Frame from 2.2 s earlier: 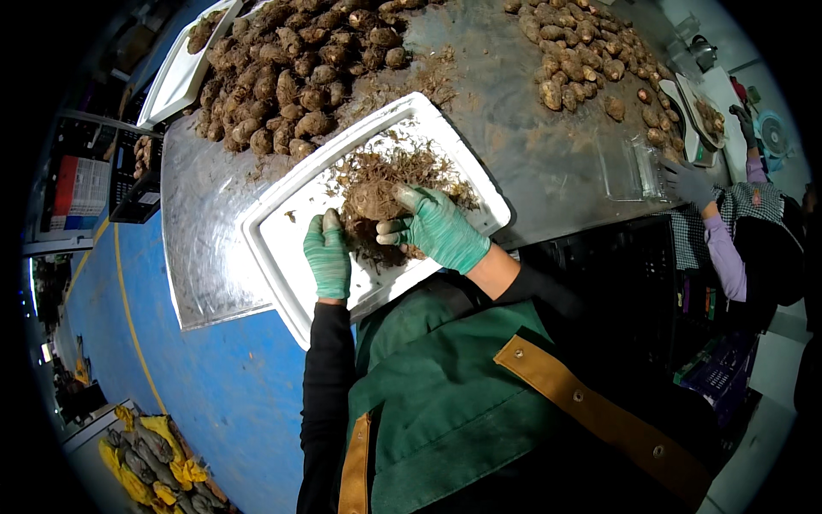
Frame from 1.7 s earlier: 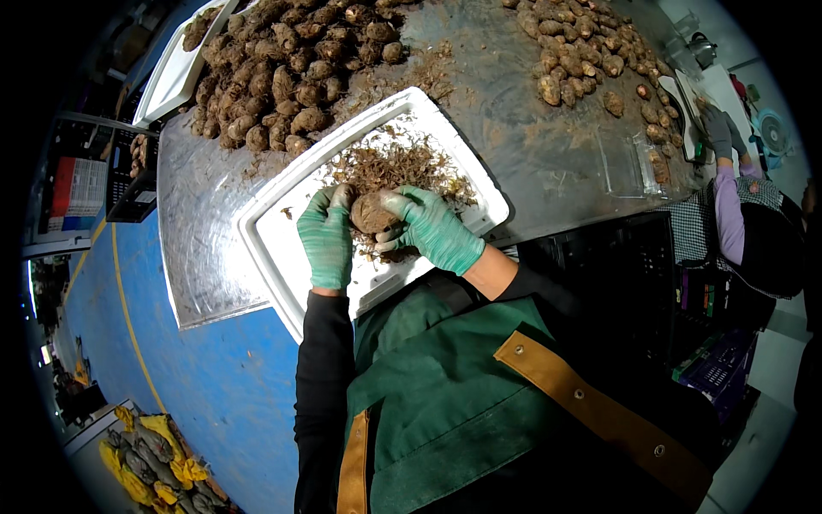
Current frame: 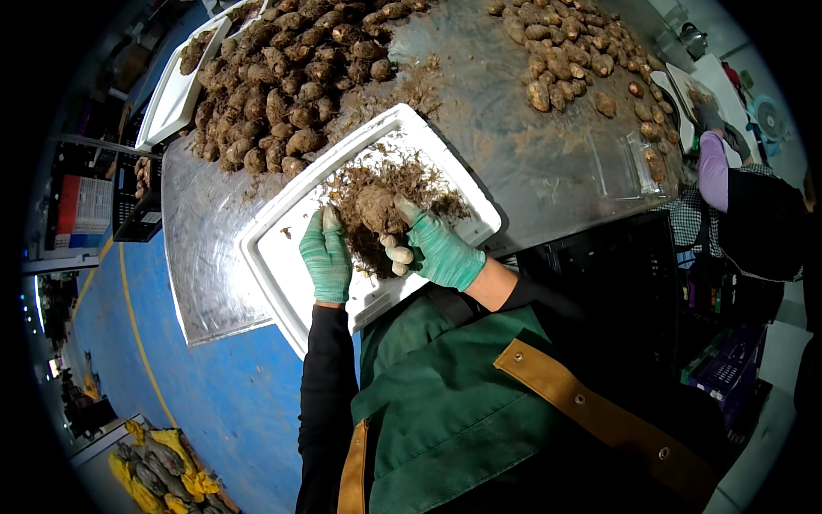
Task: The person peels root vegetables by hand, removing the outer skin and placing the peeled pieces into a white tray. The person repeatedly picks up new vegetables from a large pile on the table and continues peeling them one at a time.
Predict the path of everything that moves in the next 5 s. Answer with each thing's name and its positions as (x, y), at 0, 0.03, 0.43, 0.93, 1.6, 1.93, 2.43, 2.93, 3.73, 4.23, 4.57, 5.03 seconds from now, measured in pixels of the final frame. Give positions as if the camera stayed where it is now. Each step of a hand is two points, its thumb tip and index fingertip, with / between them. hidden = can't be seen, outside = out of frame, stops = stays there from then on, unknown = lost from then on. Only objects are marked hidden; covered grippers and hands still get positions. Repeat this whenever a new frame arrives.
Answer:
brown taro root: (378, 208) (377, 209) (382, 205) (377, 217) (375, 204) (376, 204) (387, 215) (526, 106) hidden hidden hidden hidden
brown taro root: hidden hidden hidden hidden hidden hidden hidden hidden (373, 49) (354, 195) (368, 205) (368, 220)
left hand: (331, 211)/(338, 216) (336, 210)/(342, 212) (341, 220)/(353, 226) (345, 223)/(351, 230) (361, 217)/(356, 190) (371, 227)/(344, 190) (343, 206)/(356, 202) (326, 223)/(329, 220) (325, 267)/(334, 273) (332, 224)/(306, 195) (346, 218)/(339, 197) (339, 219)/(340, 213)
right hand: (399, 202)/(379, 210) (398, 204)/(379, 213) (403, 201)/(387, 217) (405, 202)/(382, 222) (387, 223)/(384, 178) (381, 229)/(381, 185) (390, 237)/(383, 195) (534, 99)/(529, 102) (360, 49)/(362, 45) (383, 188)/(366, 198) (385, 211)/(375, 213) (394, 211)/(377, 224)

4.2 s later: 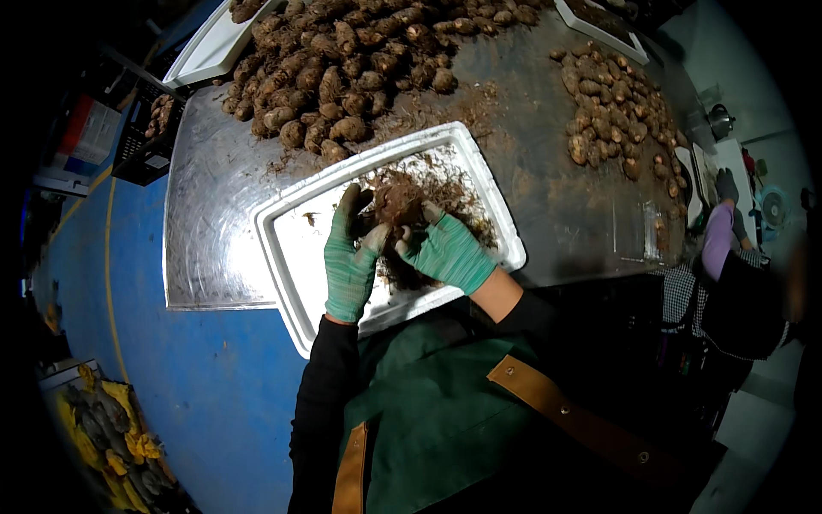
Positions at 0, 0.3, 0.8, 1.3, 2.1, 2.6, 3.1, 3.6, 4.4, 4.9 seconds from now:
brown taro root: (398, 202) (424, 221) (417, 235) (429, 214) (427, 222) (436, 200) (426, 208) (424, 202) (426, 210) (423, 217)
left hand: (383, 228)/(355, 189) (399, 226)/(393, 202) (386, 223)/(387, 218) (369, 221)/(370, 222) (412, 224)/(402, 193) (372, 230)/(376, 242) (405, 222)/(406, 218) (415, 236)/(416, 232) (400, 225)/(373, 192) (397, 212)/(398, 192)
right hand: (428, 202)/(411, 208) (434, 227)/(418, 226) (438, 228)/(417, 237) (456, 217)/(435, 220) (425, 234)/(430, 213) (464, 199)/(435, 207) (440, 215)/(428, 212) (441, 209)/(428, 202) (449, 200)/(424, 215) (446, 205)/(422, 223)

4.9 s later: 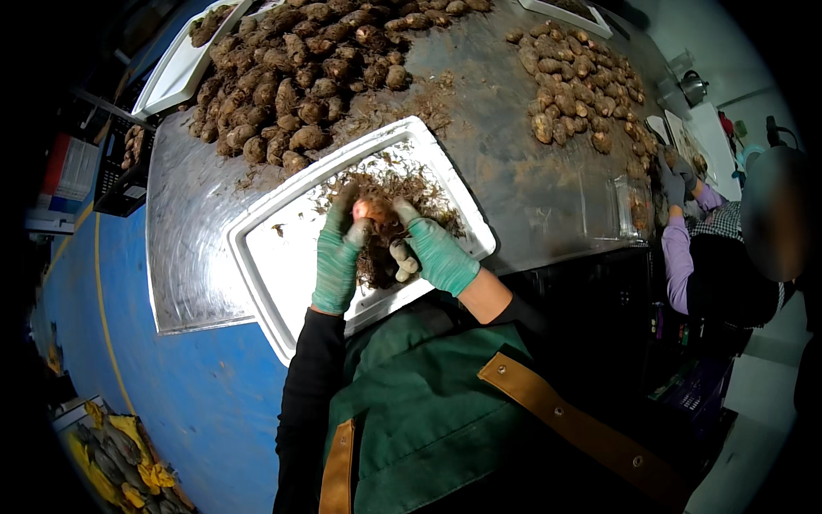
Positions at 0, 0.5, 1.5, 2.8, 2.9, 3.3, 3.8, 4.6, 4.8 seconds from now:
brown taro root: (375, 213) (362, 237) (355, 226) (569, 153) stops
brown taro root: (312, 112) (312, 112) (312, 112) (312, 112) (312, 112) (313, 111) (327, 190) (377, 213) (376, 209)
left hand: (351, 212)/(354, 192) (324, 220)/(347, 210) (324, 221)/(345, 203) (348, 235)/(349, 236) (347, 237)/(346, 237) (337, 249)/(334, 243) (308, 217)/(300, 204) (335, 228)/(333, 225) (350, 225)/(341, 207)
right hand: (402, 199)/(383, 220) (384, 211)/(401, 217) (366, 239)/(358, 237) (522, 156)/(522, 152) (466, 128)/(462, 126) (305, 119)/(328, 105) (339, 211)/(332, 157) (374, 238)/(380, 189) (374, 231)/(383, 188)

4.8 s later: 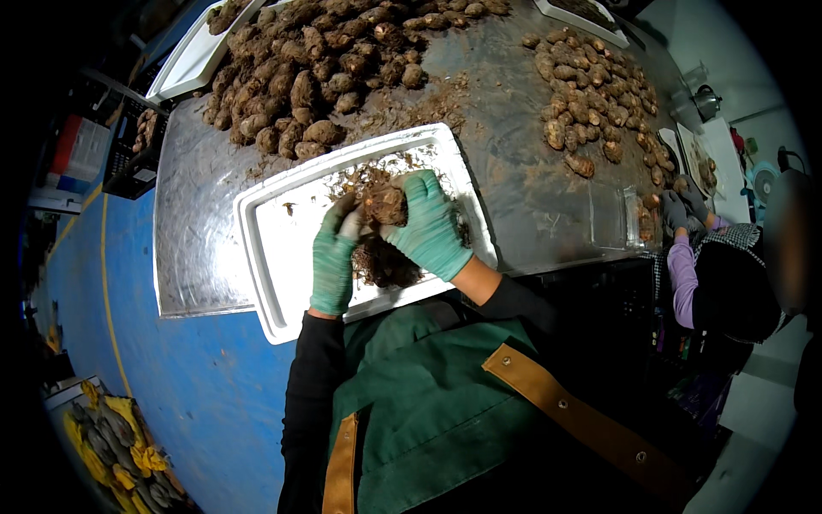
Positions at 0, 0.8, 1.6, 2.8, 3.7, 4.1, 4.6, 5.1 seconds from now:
brown taro root: (385, 206) (372, 219) (368, 215) (380, 222) (376, 240) (379, 233) (376, 206) (368, 224)
left hand: (359, 220)/(350, 202) (350, 213)/(350, 205) (345, 216)/(343, 219) (348, 223)/(355, 213) (354, 219)/(361, 212) (353, 215)/(364, 205) (367, 225)/(368, 224) (348, 215)/(346, 218)
right hand: (382, 227)/(394, 185) (382, 210)/(368, 211) (372, 222)/(376, 203) (402, 212)/(384, 214) (381, 235)/(382, 234) (390, 224)/(384, 219) (400, 203)/(386, 199) (394, 212)/(371, 218)

